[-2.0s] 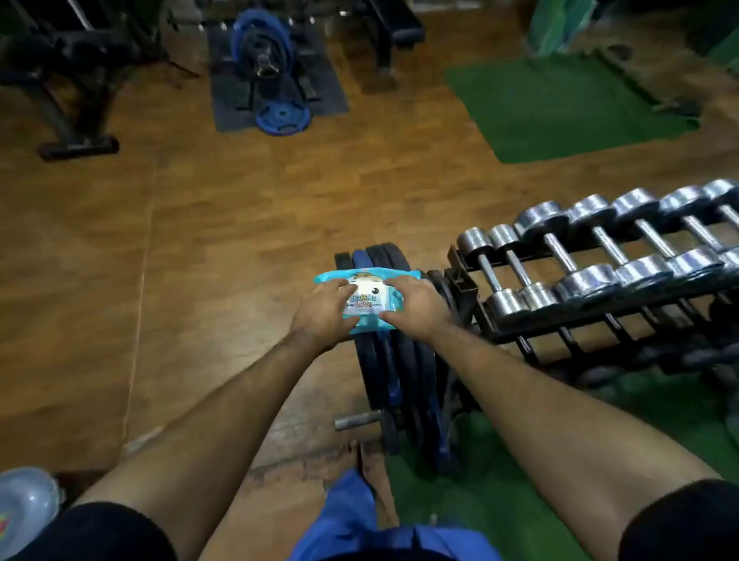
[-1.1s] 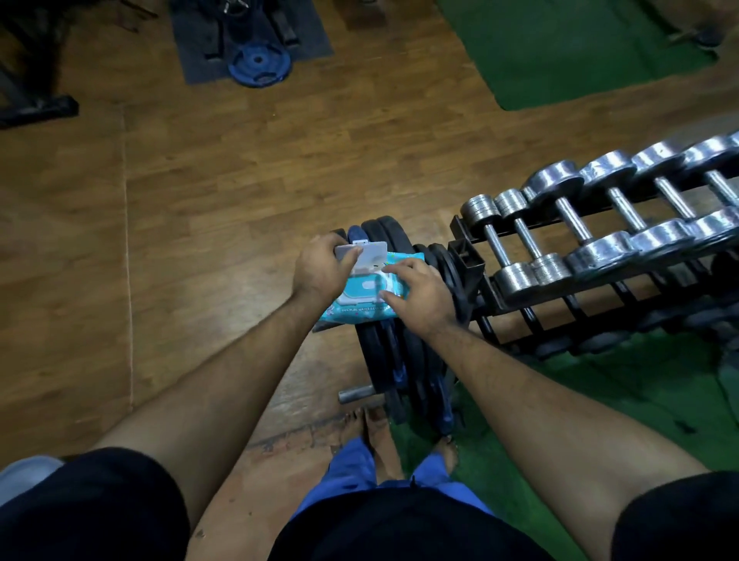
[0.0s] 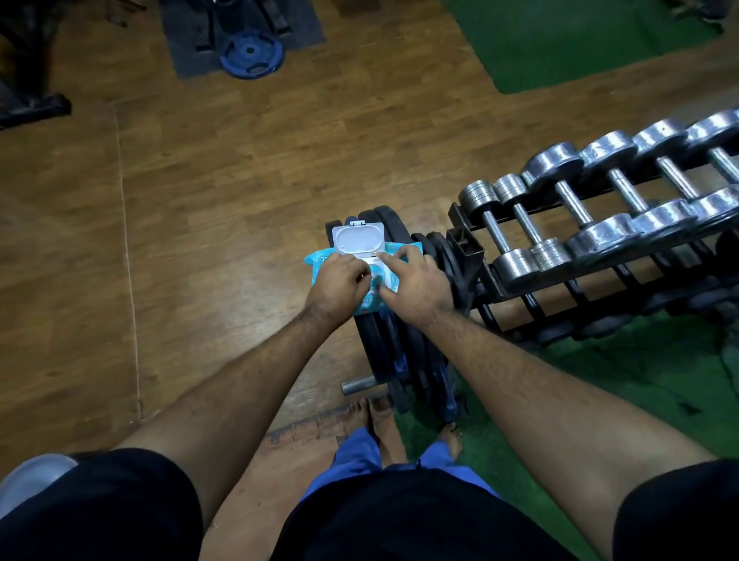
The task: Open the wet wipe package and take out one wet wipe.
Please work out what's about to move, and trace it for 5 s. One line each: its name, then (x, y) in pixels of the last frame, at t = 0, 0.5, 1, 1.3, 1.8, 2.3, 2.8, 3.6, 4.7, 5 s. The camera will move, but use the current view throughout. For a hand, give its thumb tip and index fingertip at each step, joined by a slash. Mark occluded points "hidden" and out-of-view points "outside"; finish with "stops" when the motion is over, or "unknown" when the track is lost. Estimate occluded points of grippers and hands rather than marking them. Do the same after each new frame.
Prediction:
white wet wipe: hidden hidden hidden hidden hidden (373, 270) (363, 262) (343, 240) (473, 343) (526, 398)
left hand: (363, 277)/(359, 288) (365, 273)/(363, 277) (360, 270)/(361, 272) (370, 276)/(370, 270) (370, 274)/(371, 266) (370, 271)/(371, 267) (350, 259)/(353, 260) (329, 210)/(331, 213) (463, 313)/(468, 311) (527, 383)/(525, 377)
right hand: (380, 282)/(382, 252) (382, 282)/(383, 252) (380, 281)/(386, 249) (381, 279)/(384, 252) (381, 281)/(384, 252) (383, 282)/(384, 252) (382, 280)/(385, 252) (378, 275)/(376, 248) (478, 341)/(479, 339) (527, 378)/(537, 381)

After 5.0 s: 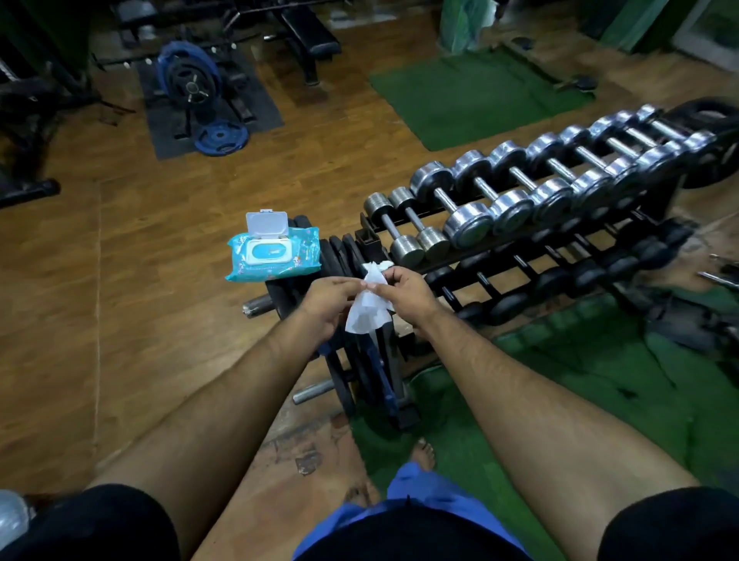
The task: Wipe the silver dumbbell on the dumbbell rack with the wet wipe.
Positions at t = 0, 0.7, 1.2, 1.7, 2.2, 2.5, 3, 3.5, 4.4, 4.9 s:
white wet wipe: (369, 301) (450, 261) (446, 226) (432, 207) (445, 199) (431, 208) (414, 217) (408, 215) (385, 208) (393, 220)
left hand: (367, 288)/(368, 287) (440, 260)/(437, 255) (442, 231)/(439, 224) (422, 213)/(425, 204) (442, 202)/(443, 198) (430, 216)/(422, 207) (401, 219)/(405, 213) (403, 224)/(396, 215) (397, 225)/(390, 228) (402, 230)/(393, 236)
right hand: (368, 285)/(374, 286) (457, 264)/(455, 253) (452, 228)/(447, 221) (444, 206)/(436, 206) (443, 205)/(448, 200) (437, 207)/(432, 202) (412, 210)/(406, 210) (409, 212)/(405, 209) (390, 203)/(382, 208) (396, 211)/(382, 220)

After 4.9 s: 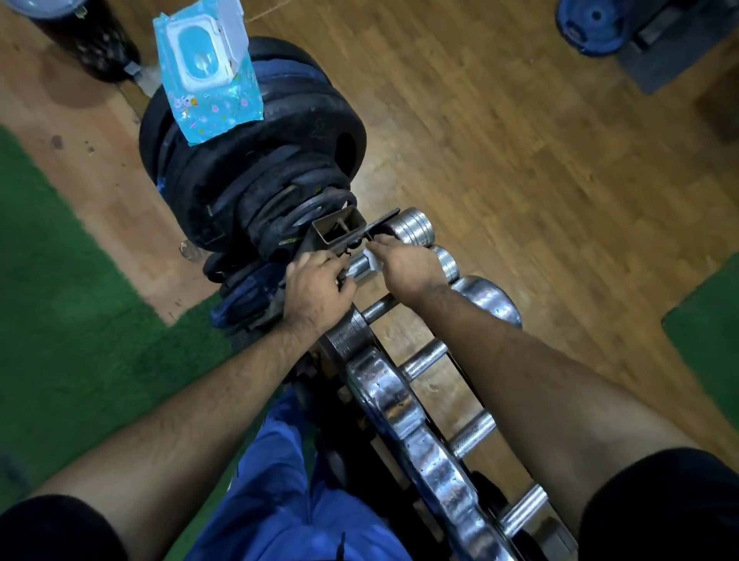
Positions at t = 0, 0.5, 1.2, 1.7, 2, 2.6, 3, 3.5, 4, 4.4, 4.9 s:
white wet wipe: (372, 258) (368, 256) (361, 261) (355, 265) (363, 262) (367, 260) (371, 250) (396, 261) (379, 252) (381, 251) (368, 254)
left hand: (348, 275)/(343, 264) (342, 274)/(335, 269) (321, 282)/(314, 261) (323, 279)/(316, 263) (330, 275)/(329, 264) (334, 274)/(332, 268) (336, 276)/(334, 270) (333, 276)/(335, 274) (327, 267)/(329, 259) (331, 279)/(330, 269) (327, 275)/(321, 259)
right hand: (388, 258)/(368, 240) (392, 260)/(370, 239) (341, 276)/(330, 270) (362, 262)/(346, 249) (377, 269)/(354, 243) (370, 263)/(362, 237) (371, 275)/(346, 252) (402, 263)/(398, 262) (381, 259)/(370, 256) (381, 251)/(373, 257) (369, 252)/(361, 262)

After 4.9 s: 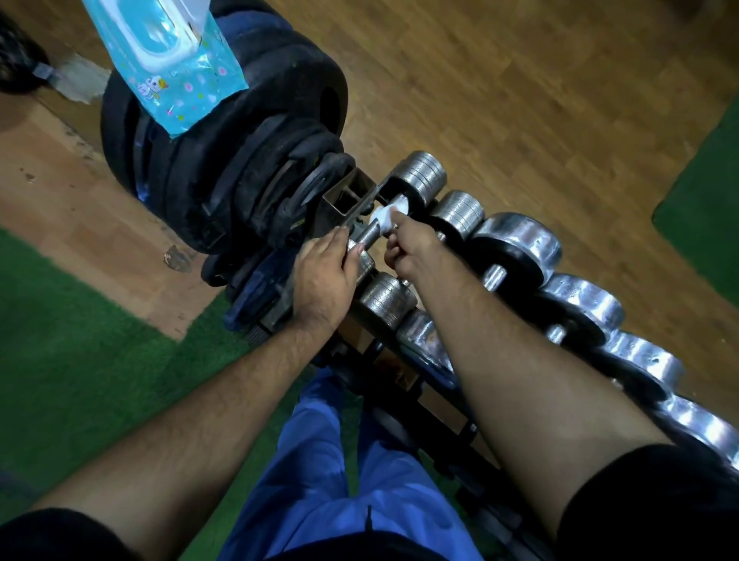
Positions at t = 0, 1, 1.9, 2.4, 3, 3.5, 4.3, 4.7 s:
white wet wipe: (389, 215) (383, 218) (392, 212) (368, 226) (375, 226) (418, 248) (403, 269) (420, 254)
left hand: (356, 247)/(343, 232) (362, 245)/(359, 231) (369, 248)/(347, 230) (369, 249)/(347, 230) (369, 250)/(347, 235) (381, 279)/(376, 262) (403, 302)/(391, 284) (411, 305)/(395, 281)
right hand: (389, 213)/(385, 225) (378, 218)/(383, 226) (391, 217)/(387, 216) (371, 216)/(371, 226) (383, 230)/(385, 231) (428, 258)/(419, 240) (414, 285)/(394, 268) (442, 255)/(419, 238)

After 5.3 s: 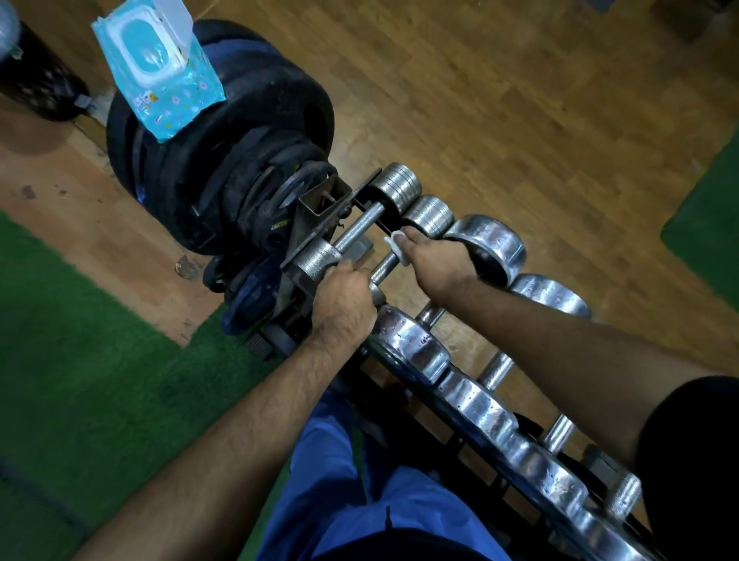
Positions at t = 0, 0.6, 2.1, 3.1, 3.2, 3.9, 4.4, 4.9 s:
white wet wipe: (397, 246) (382, 258) (412, 256) (399, 260) (403, 255) (381, 261) (381, 275) (389, 273)
right hand: (427, 259)/(400, 234) (394, 264)/(384, 253) (415, 261)/(409, 259) (409, 254)/(400, 257) (419, 259)/(407, 255) (381, 258)/(383, 276) (387, 275)/(380, 270) (400, 274)/(396, 266)

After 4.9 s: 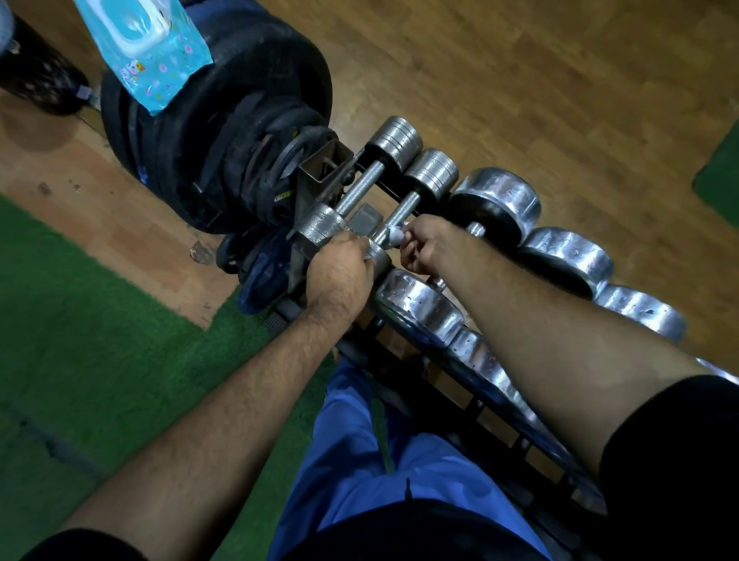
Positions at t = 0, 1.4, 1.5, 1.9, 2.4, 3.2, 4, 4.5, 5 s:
white wet wipe: (397, 236) (462, 247) (457, 257) (457, 258) (431, 282) (447, 257) (470, 238) (454, 276) (447, 277)
left hand: (371, 257)/(365, 245) (431, 279)/(413, 278) (441, 288)/(416, 281) (441, 297)/(407, 266) (443, 296)/(407, 266) (444, 297)/(419, 269) (442, 294)/(422, 268) stops
right hand: (408, 237)/(403, 228) (474, 246)/(453, 237) (467, 265)/(451, 249) (468, 275)/(442, 246) (430, 285)/(418, 278) (467, 278)/(435, 258) (479, 268)/(452, 238) (460, 298)/(440, 267) (460, 266)/(448, 273)

